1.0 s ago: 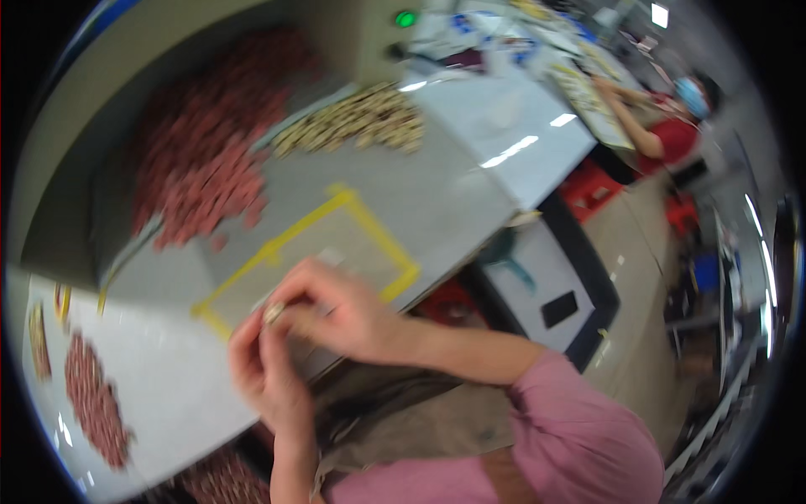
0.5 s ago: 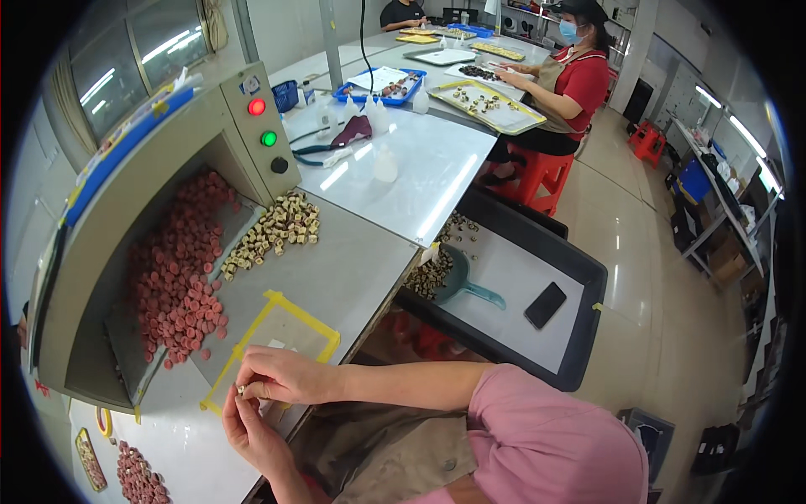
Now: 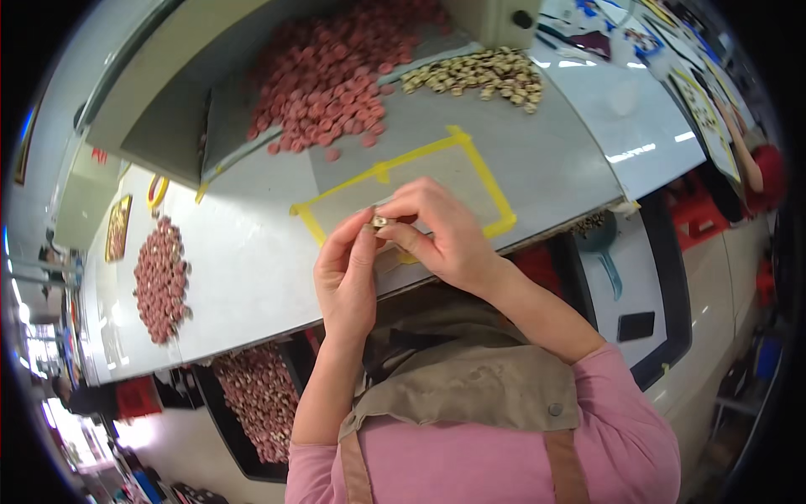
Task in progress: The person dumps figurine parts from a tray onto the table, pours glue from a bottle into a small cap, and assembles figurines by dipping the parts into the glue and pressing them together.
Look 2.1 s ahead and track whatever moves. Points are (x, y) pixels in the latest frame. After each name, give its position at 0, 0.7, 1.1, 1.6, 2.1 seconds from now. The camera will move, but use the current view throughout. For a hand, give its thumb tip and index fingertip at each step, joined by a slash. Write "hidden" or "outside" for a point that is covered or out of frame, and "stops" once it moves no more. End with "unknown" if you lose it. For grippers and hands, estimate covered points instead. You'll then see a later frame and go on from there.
cream and brown figurine head: (379, 223) (383, 235) (385, 245) hidden hidden
pink figurine hat piece: hidden (376, 233) (376, 243) (360, 255) hidden
left hand: (363, 233)/(365, 211) (366, 243)/(360, 215) (374, 257)/(343, 205) (364, 264)/(342, 222) (273, 217)/(265, 191)
right hand: (386, 231)/(387, 212) (381, 248)/(383, 220) (374, 265)/(370, 234) (382, 260)/(362, 234) (410, 101)/(407, 87)

